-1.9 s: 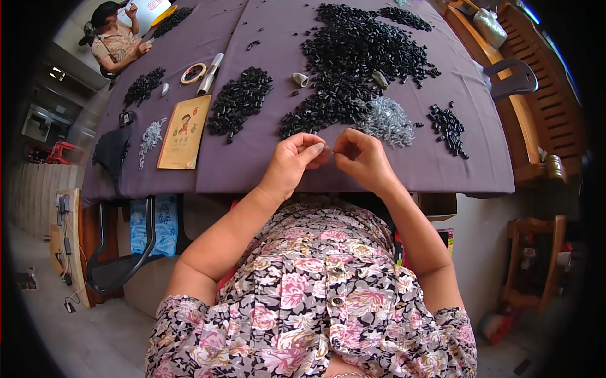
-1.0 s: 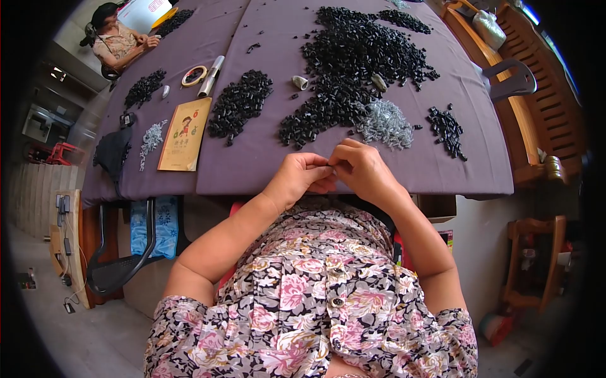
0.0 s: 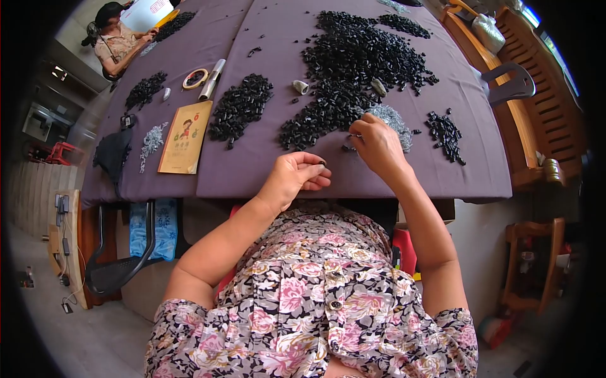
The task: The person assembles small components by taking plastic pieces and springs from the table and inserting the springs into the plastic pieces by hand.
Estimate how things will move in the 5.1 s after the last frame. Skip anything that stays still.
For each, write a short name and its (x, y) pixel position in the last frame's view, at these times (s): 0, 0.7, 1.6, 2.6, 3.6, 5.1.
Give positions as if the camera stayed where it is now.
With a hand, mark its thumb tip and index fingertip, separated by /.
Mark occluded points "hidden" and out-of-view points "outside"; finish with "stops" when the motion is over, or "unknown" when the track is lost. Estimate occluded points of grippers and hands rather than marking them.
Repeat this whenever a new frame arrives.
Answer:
small black plastic piece: (323, 163) (322, 160) (308, 158) (323, 169) (332, 167) hidden
small black plastic piece: hidden hidden (322, 174) (328, 168) (335, 167) hidden
left hand: (321, 165)/(323, 163) (321, 164)/(322, 160) (306, 159)/(308, 156) (324, 172)/(327, 167) (332, 169)/(334, 166) (325, 160)/(334, 163)
right hand: (354, 138)/(355, 133) (348, 143)/(345, 137) (327, 181)/(327, 171) (335, 171)/(331, 165) (340, 166)/(337, 164) (327, 174)/(324, 153)

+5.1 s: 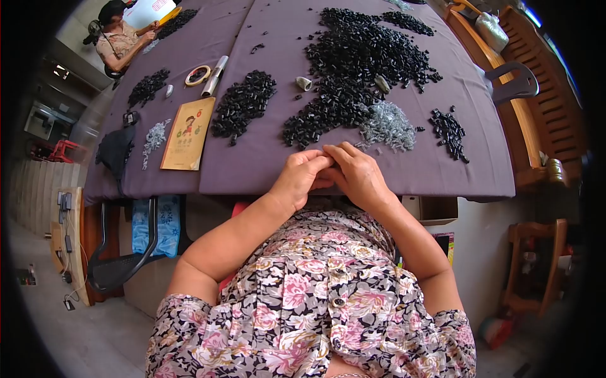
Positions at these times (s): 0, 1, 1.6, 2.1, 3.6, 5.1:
right hand: (330, 171)/(327, 149) (330, 171)/(329, 150) (330, 172)/(329, 151) (343, 160)/(336, 154) (346, 159)/(343, 153) (347, 161)/(343, 157)

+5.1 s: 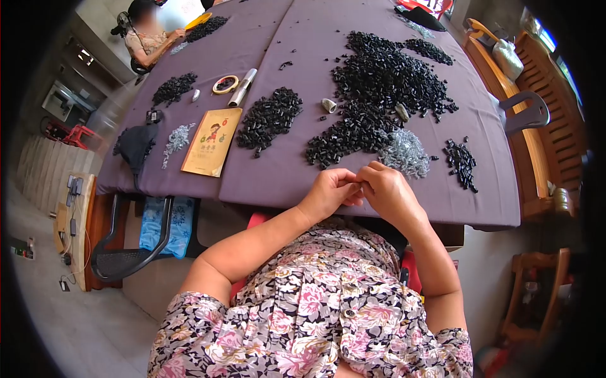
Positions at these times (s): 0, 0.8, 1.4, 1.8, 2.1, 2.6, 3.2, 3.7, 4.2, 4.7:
small black plastic piece: (360, 183) hidden hidden (393, 177) hidden hidden hidden hidden hidden hidden
left hand: (358, 183)/(361, 184) (352, 175)/(357, 175) (352, 183)/(362, 191) (360, 180)/(370, 188) (349, 169)/(356, 171) (349, 173)/(355, 175) (347, 161)/(355, 157) unknown
right hand: (366, 184)/(362, 180) (350, 186)/(354, 165) (351, 194)/(356, 187) (387, 182)/(391, 173) (440, 161)/(443, 149) (447, 147)/(453, 138) (479, 160)/(489, 147) outside outside unknown

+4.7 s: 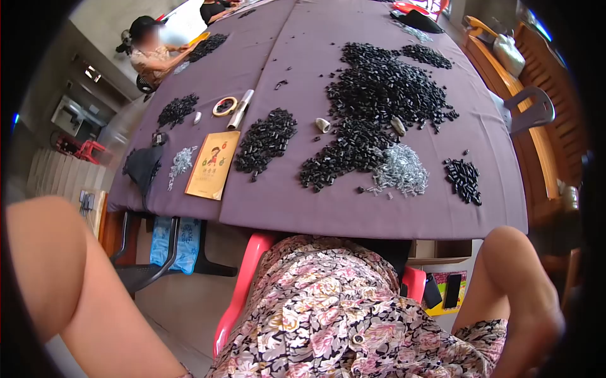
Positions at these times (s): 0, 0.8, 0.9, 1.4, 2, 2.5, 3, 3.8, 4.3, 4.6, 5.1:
small black plastic piece: hidden hidden hidden hidden (353, 191) (340, 196) (338, 198) (338, 197) (338, 197) (334, 194) (330, 199)
small black plastic piece: hidden hidden hidden hidden hidden hidden hidden hidden (341, 174) (344, 195) (341, 199)
left hand: (265, 204)/(293, 122) (246, 200)/(275, 122) (240, 201)/(272, 120) (27, 214)/(37, 125) (350, 195)/(351, 189) (336, 198)/(339, 192) (338, 200)/(340, 195) (344, 208)/(345, 207) (335, 197)/(337, 194) (333, 196)/(336, 192) (329, 201)/(331, 196)

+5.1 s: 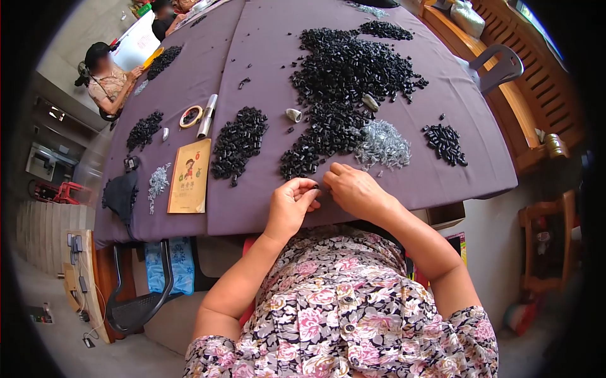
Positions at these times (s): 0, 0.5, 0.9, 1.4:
left hand: (316, 189)/(316, 185) (317, 190)/(318, 187) (322, 194)/(323, 189) (326, 196)/(329, 196)
right hand: (333, 190)/(332, 185) (338, 194)/(333, 187) (335, 190)/(332, 183) (335, 209)/(326, 199)

